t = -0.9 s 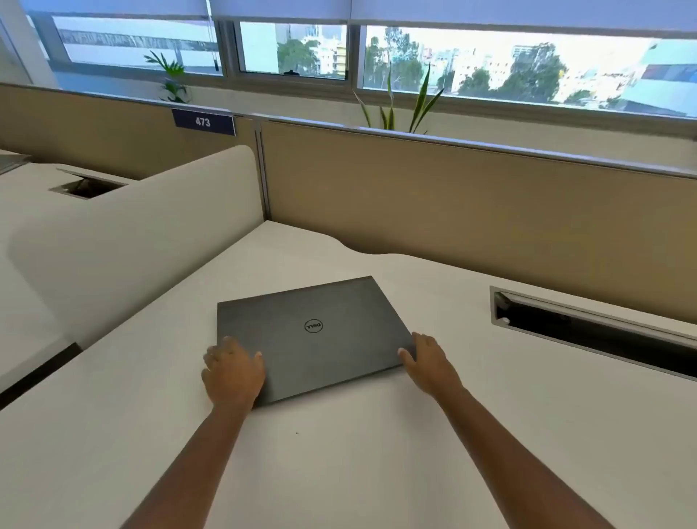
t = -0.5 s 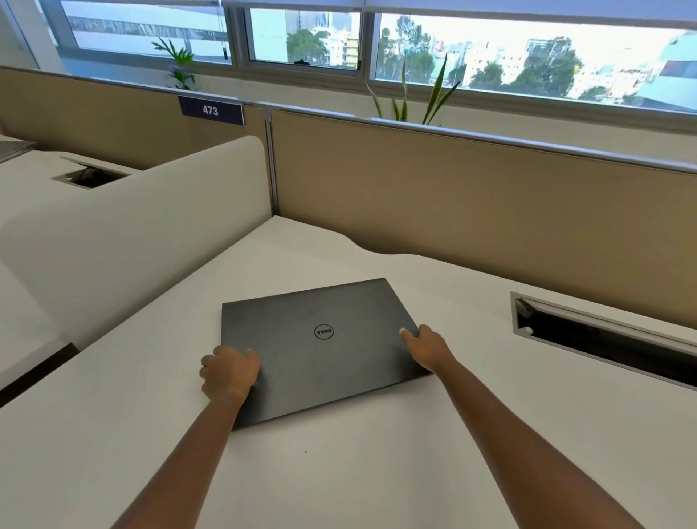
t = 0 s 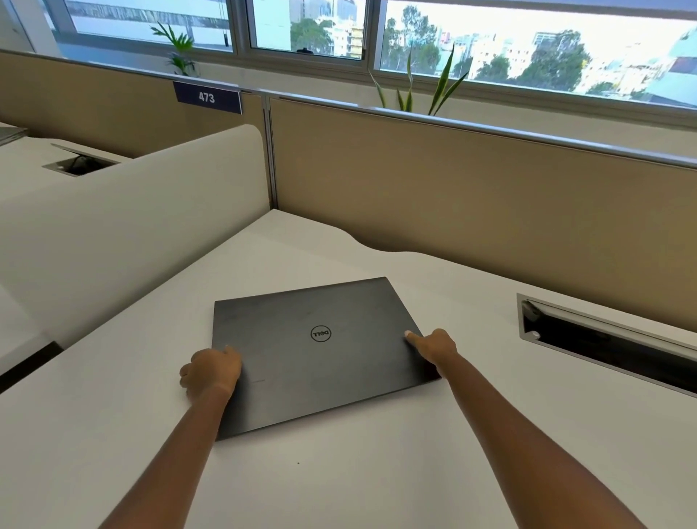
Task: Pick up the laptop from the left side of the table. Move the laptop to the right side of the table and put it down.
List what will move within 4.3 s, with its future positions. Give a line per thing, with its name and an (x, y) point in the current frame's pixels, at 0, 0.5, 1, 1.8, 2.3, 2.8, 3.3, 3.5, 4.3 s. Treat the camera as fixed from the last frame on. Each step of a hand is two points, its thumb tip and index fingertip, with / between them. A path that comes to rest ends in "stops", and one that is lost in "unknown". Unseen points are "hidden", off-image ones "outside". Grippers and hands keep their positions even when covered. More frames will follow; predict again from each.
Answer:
dark gray Dell laptop: (320, 346) (321, 345) (340, 354) (462, 363) (574, 403) (669, 462) (688, 484) (683, 482) (675, 484)
left hand: (225, 352)/(213, 372) (222, 344)/(213, 367) (240, 347)/(229, 371) (346, 337)/(346, 368) (450, 360)/(447, 388) (528, 398)/(533, 437) (544, 416)/(554, 459) (543, 415)/(548, 457) (541, 426)/(519, 442)
right hand: (406, 332)/(426, 342) (401, 328)/(422, 347) (425, 336)/(449, 360) (568, 358)/(599, 398) outside outside outside outside outside

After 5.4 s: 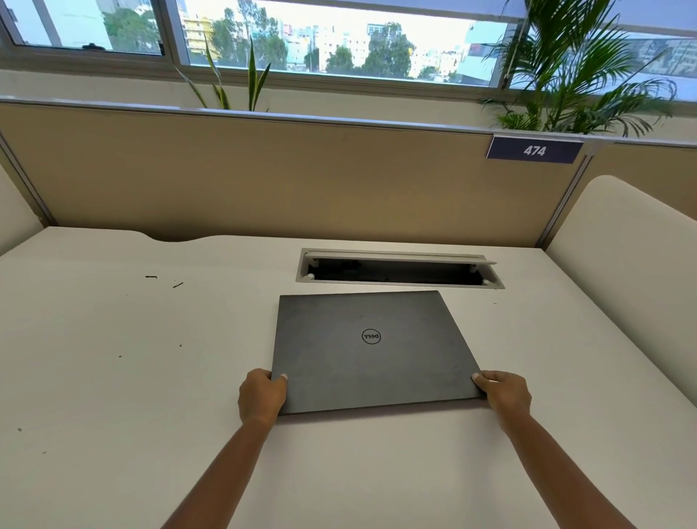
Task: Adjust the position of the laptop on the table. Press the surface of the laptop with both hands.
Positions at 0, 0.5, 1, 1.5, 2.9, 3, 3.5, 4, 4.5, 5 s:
left hand: (281, 375)/(282, 390) (271, 378)/(269, 384) (278, 387)/(270, 389) (272, 380)/(263, 379) (268, 381)/(260, 381) (267, 381)/(259, 383) (296, 376)/(274, 355) (342, 371)/(323, 341) (358, 379)/(336, 340) (356, 375)/(336, 342)
right hand: (475, 377)/(474, 380) (479, 384)/(484, 406) (467, 382)/(468, 379) (467, 387)/(467, 381) (474, 394)/(470, 386) (474, 394)/(470, 386) (453, 387)/(465, 367) (396, 374)/(405, 344) (380, 375)/(391, 346) (382, 375)/(392, 347)

